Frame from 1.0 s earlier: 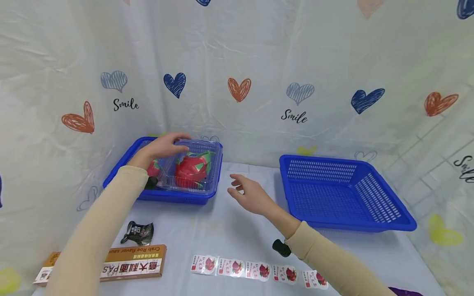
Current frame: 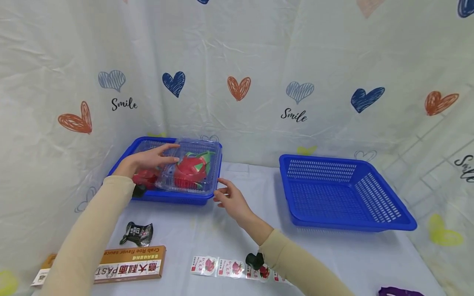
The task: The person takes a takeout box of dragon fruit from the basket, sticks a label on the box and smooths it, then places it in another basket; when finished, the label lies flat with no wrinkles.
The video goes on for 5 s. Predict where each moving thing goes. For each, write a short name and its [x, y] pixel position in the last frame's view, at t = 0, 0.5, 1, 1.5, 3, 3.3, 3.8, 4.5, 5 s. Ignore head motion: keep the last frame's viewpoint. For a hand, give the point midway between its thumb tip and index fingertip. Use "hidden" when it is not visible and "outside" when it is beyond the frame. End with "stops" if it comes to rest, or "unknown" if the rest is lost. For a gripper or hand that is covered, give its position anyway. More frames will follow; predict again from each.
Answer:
clear takeout box of dragon fruit: [190, 168] [188, 166] [179, 161] [185, 154] [206, 155] [218, 158] [234, 165] [246, 180] [249, 185]
left hand: [184, 154] [183, 147] [171, 141] [173, 137] [197, 137] [209, 141] [223, 151] [236, 170] [240, 176]
right hand: [222, 185] [221, 186] [218, 184] [218, 184] [239, 155] [250, 157] [266, 164] [278, 177] [280, 181]

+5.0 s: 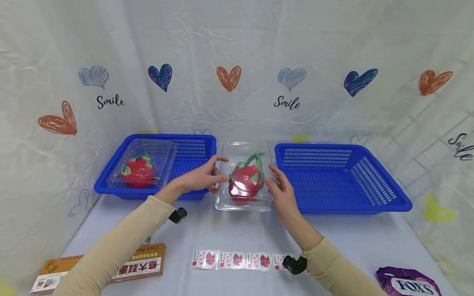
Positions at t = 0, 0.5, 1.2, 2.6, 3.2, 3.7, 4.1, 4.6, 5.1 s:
clear takeout box of dragon fruit: [244, 178] [245, 177] [246, 185] [249, 196] stops
left hand: [234, 170] [235, 170] [237, 180] [241, 201] stops

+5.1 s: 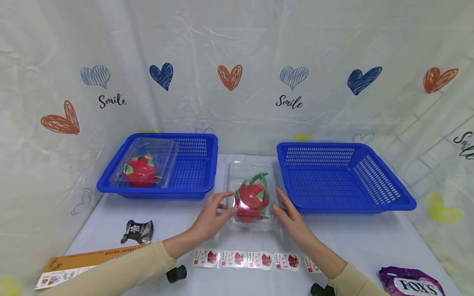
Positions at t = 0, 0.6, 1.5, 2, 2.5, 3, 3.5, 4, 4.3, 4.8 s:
left hand: [242, 201] [243, 209] [251, 228] [293, 256] [312, 258] [313, 263] stops

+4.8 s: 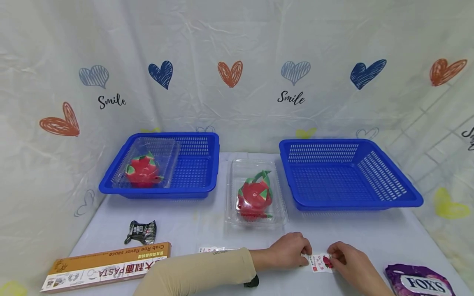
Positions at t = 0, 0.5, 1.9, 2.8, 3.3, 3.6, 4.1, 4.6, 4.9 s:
left hand: [315, 261] [317, 261] [316, 262] [326, 258] [329, 256] [326, 259] [323, 261] [318, 259] [320, 258]
right hand: [336, 259] [338, 260] [344, 262] [339, 259] [336, 259] [336, 255] [330, 251] [326, 247] [327, 244]

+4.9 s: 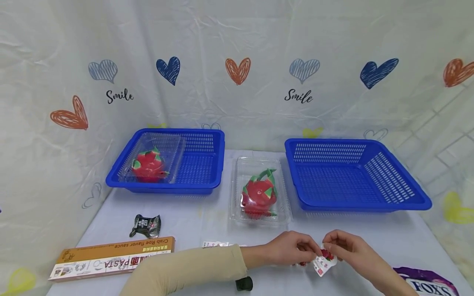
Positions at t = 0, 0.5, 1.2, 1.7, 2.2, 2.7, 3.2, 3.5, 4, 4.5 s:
dragon fruit label sticker: [324, 261] [323, 236] [318, 216] [313, 208] [300, 200] [279, 186] [267, 184] [264, 184] stops
left hand: [324, 259] [324, 238] [321, 216] [316, 209] [303, 197] [283, 185] [270, 182] stops
right hand: [331, 245] [340, 227] [332, 218] [328, 207] [313, 197] [291, 184] [278, 184] [274, 184] stops

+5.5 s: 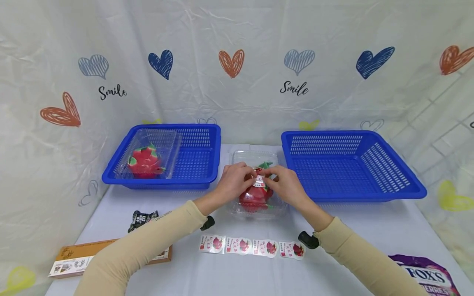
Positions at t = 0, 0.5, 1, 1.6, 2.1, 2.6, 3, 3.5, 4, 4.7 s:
right hand: [269, 178] [269, 178] [269, 178] [263, 169] [263, 168] [263, 168] [263, 167] [268, 175] [266, 180] [265, 176]

